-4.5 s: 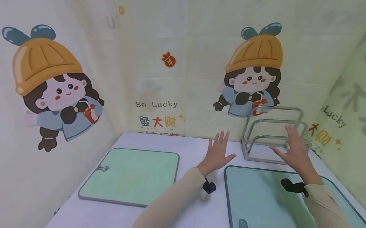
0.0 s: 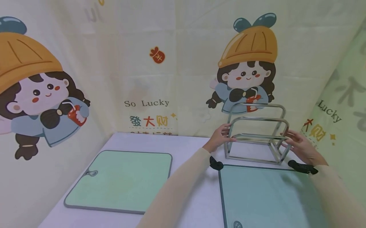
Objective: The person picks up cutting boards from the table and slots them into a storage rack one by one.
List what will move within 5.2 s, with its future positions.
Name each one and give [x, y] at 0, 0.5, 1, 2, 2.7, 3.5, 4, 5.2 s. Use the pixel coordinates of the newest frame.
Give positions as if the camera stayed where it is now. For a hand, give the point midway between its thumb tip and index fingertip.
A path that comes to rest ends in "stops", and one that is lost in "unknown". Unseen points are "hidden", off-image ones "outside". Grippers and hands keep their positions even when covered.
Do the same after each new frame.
metal wire storage rack: [256, 134] [250, 134] [242, 133] [226, 133] [213, 132] [205, 132] stops
left hand: [235, 132] [229, 133] [221, 132] [203, 133] [190, 133] [181, 133] [180, 133] [177, 129]

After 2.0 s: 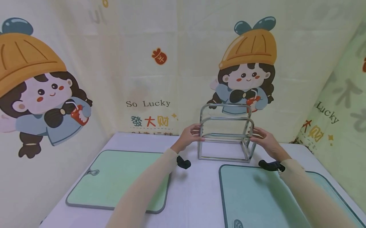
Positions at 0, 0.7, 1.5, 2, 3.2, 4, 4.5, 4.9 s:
metal wire storage rack: [226, 133] [214, 133] [205, 133] stops
left hand: [204, 133] [191, 133] [183, 133] [181, 133] [179, 129] [182, 134] [193, 145] [204, 154]
right hand: [251, 132] [238, 131] [229, 132] [228, 133] [231, 131] [236, 137] [242, 145] [253, 149]

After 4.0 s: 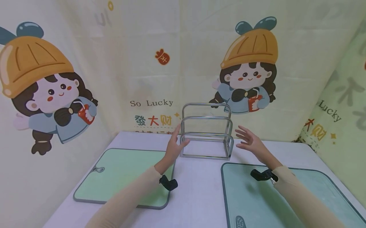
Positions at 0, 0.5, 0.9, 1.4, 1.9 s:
left hand: [184, 133] [195, 144] [206, 152] [214, 162] [215, 170]
right hand: [238, 135] [244, 143] [254, 147] [271, 151] [288, 156]

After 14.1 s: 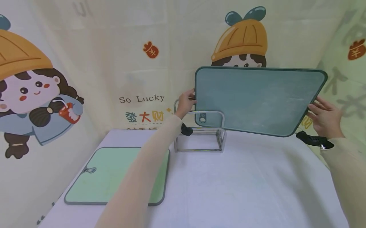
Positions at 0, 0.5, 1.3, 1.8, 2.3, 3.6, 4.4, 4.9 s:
large blue cutting board: [254, 101] [242, 100] [229, 98] [222, 97] [215, 98] [203, 96] [202, 99] [201, 100]
left hand: [196, 93] [187, 94] [175, 94] [169, 95] [163, 96] [153, 93] [153, 96] [152, 97]
right hand: [314, 98] [299, 96] [283, 91] [275, 90] [266, 91] [254, 87] [252, 91] [251, 92]

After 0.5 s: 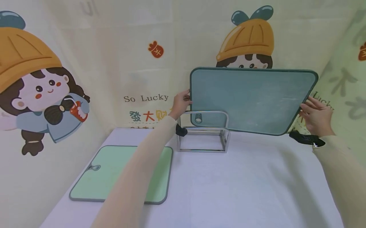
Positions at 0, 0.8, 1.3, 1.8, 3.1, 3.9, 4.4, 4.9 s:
large blue cutting board: [248, 101] [234, 98] [226, 98] [220, 98] [208, 96] [207, 99] [206, 100] [205, 101]
left hand: [192, 94] [180, 94] [174, 94] [167, 95] [158, 93] [158, 96] stops
right hand: [306, 97] [289, 92] [281, 91] [272, 92] [259, 88] [258, 91] [256, 92] [255, 94]

